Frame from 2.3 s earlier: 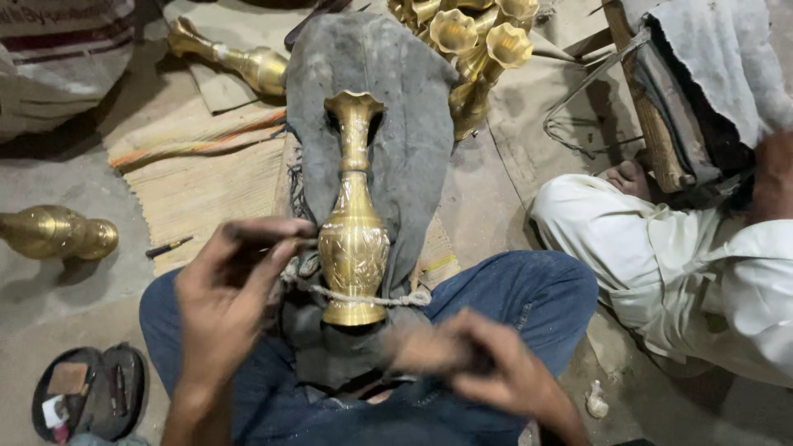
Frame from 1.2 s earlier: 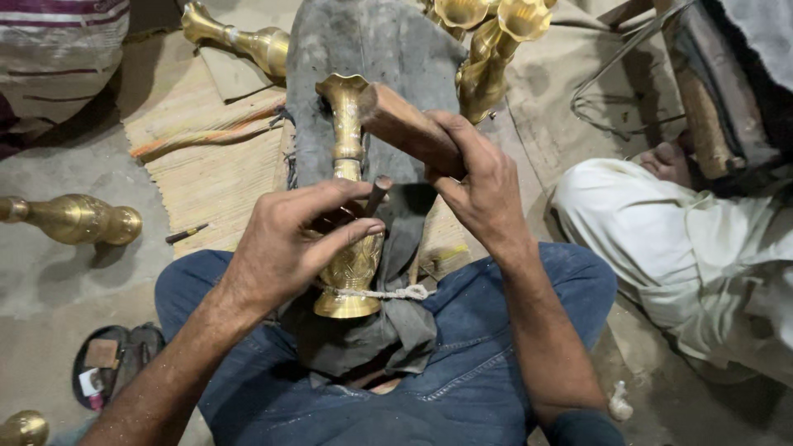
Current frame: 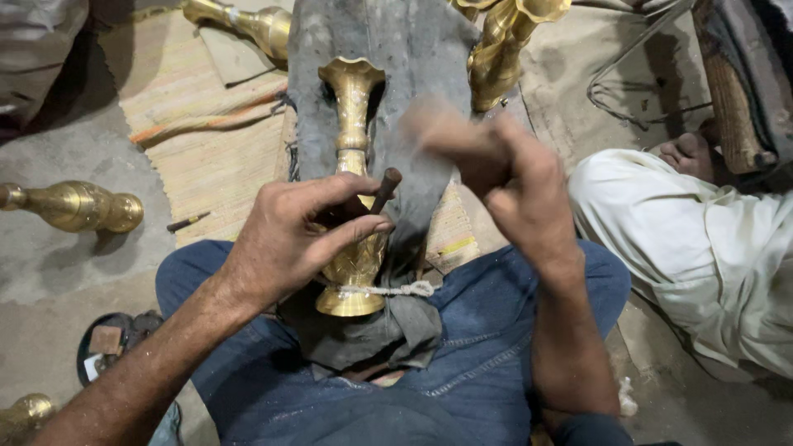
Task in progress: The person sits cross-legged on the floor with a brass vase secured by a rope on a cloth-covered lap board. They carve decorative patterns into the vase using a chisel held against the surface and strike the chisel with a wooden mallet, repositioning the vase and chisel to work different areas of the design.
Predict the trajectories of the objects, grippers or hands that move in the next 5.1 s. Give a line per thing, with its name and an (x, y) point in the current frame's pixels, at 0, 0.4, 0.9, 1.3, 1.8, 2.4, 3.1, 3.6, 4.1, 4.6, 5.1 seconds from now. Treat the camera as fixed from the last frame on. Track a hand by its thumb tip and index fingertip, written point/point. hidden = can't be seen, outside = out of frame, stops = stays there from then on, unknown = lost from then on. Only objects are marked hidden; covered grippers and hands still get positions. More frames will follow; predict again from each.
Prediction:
wooden mallet: (456, 141) (484, 139) (457, 177) (473, 163) (469, 159) (475, 145) (457, 165) (450, 160) (450, 171) (448, 177) (550, 139)
right hand: (467, 169)/(474, 138) (481, 185)/(497, 159) (501, 203)/(512, 166) (502, 197)/(512, 166) (493, 194)/(509, 155) (489, 195)/(506, 166) (475, 201)/(489, 158) (477, 191)/(491, 160) (487, 198)/(500, 167) (488, 201)/(504, 177) (491, 175)/(516, 155)

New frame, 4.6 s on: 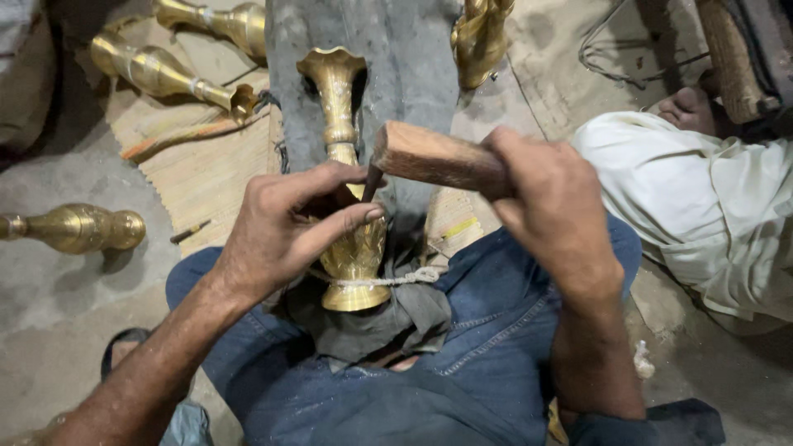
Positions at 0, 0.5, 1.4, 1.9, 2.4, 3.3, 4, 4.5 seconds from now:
wooden mallet: (442, 160) (542, 109) (486, 132) (466, 141) (456, 158) (516, 123) (403, 86) (412, 110)
metal chisel: (370, 185) (375, 177) (381, 175) (383, 175) (384, 174) (389, 173) (368, 160) (364, 165)
left hand: (371, 217)/(369, 179) (370, 215)/(369, 176) (373, 215)/(377, 174) (375, 213)/(382, 171) (374, 210)/(383, 171) (377, 212)/(392, 170) (370, 202)/(372, 158) (367, 205)/(367, 168)
right hand: (485, 180)/(499, 154) (486, 153)/(509, 130) (486, 183)/(500, 150) (476, 185)/(497, 141) (478, 182)/(495, 146) (479, 181)/(502, 153) (427, 121)/(432, 82) (450, 129)/(438, 84)

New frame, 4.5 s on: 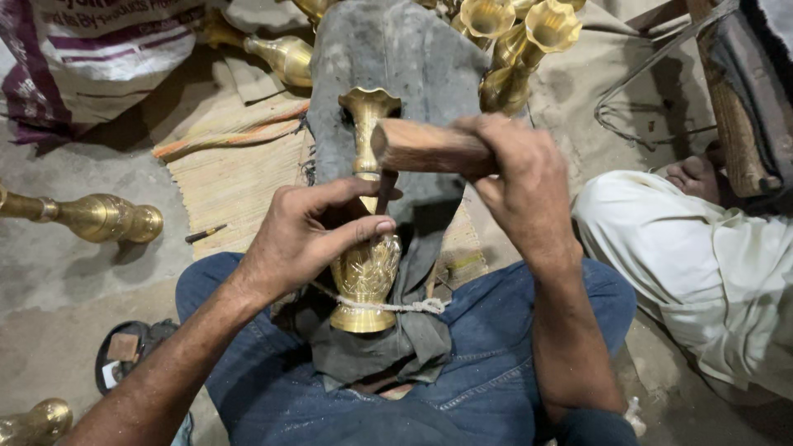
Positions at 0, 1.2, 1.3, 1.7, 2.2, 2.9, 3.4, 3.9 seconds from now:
wooden mallet: (436, 149) (474, 122) (429, 161) (475, 111) (433, 157) (437, 156) (483, 116) (434, 155)
left hand: (384, 231)/(388, 197) (384, 226)/(391, 187) (383, 227)/(390, 195) (384, 221)/(393, 185) (386, 223)/(392, 193) (386, 222)/(397, 191) (387, 216)/(396, 182) (384, 217)/(396, 190)
right hand: (470, 170)/(464, 129) (470, 177)/(478, 149) (465, 177)/(478, 155) (453, 171)/(471, 142) (461, 173)/(471, 145) (465, 180)/(473, 152) (480, 178)/(478, 149) (471, 183)/(474, 158)

